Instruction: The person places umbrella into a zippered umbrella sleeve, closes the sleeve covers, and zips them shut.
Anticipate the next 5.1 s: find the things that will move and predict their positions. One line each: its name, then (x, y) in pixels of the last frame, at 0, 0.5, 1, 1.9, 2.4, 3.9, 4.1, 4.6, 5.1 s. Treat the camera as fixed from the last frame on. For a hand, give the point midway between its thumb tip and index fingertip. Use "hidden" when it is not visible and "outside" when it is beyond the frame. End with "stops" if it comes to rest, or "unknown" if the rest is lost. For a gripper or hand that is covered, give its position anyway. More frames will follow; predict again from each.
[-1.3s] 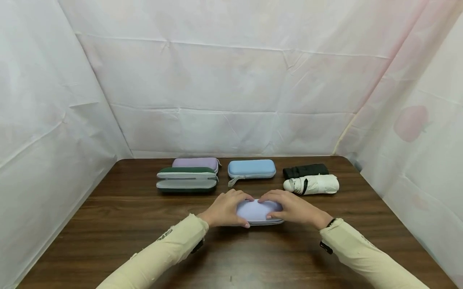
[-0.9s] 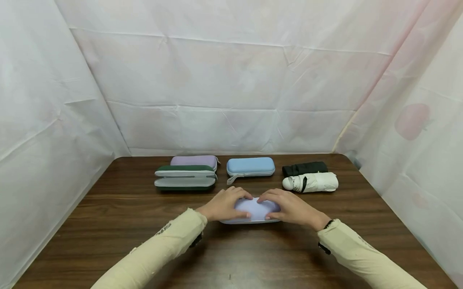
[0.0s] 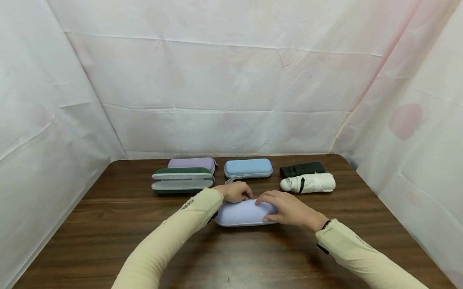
lavender oval zippered umbrella case: (247, 213) (248, 213) (246, 213) (247, 213) (247, 213) (251, 220) (251, 220) (250, 223) (246, 225)
left hand: (249, 201) (249, 201) (241, 200) (217, 203) (210, 207) (217, 216) (217, 216) (218, 217) (222, 217)
right hand: (259, 215) (255, 216) (255, 216) (254, 215) (253, 215) (251, 207) (246, 210) (241, 212) (247, 218)

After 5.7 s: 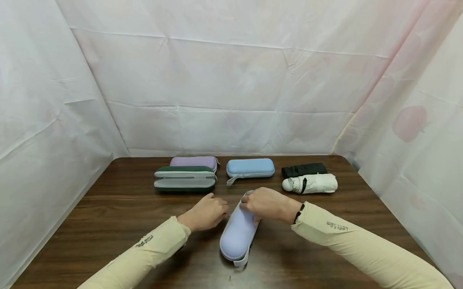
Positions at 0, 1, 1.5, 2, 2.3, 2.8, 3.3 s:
lavender oval zippered umbrella case: (242, 225) (245, 218) (246, 216) (248, 216) stops
left hand: (225, 219) (207, 219) (208, 223) (210, 227) (217, 231) (220, 232) (222, 218)
right hand: (250, 220) (255, 218) (255, 218) (255, 218) (255, 218) (257, 217) (270, 215)

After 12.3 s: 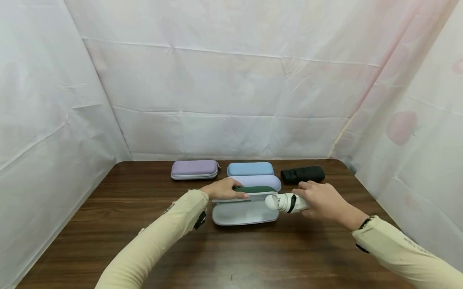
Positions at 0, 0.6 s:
white folded umbrella: (295, 202) (265, 212)
right hand: (299, 204) (269, 212)

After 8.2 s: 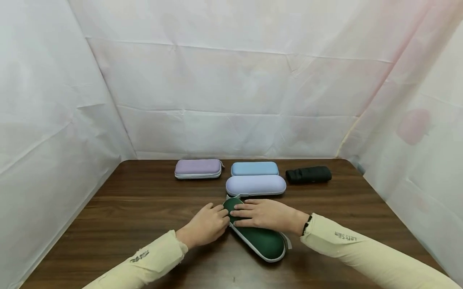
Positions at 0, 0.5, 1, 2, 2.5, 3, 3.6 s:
dark green zippered umbrella case: (254, 230) (253, 232) (248, 234) (250, 223) (251, 218) stops
left hand: (225, 227) (227, 222) (229, 225) (215, 222) (214, 224) (215, 226) (217, 230)
right hand: (242, 224) (244, 221) (253, 225) (259, 217) stops

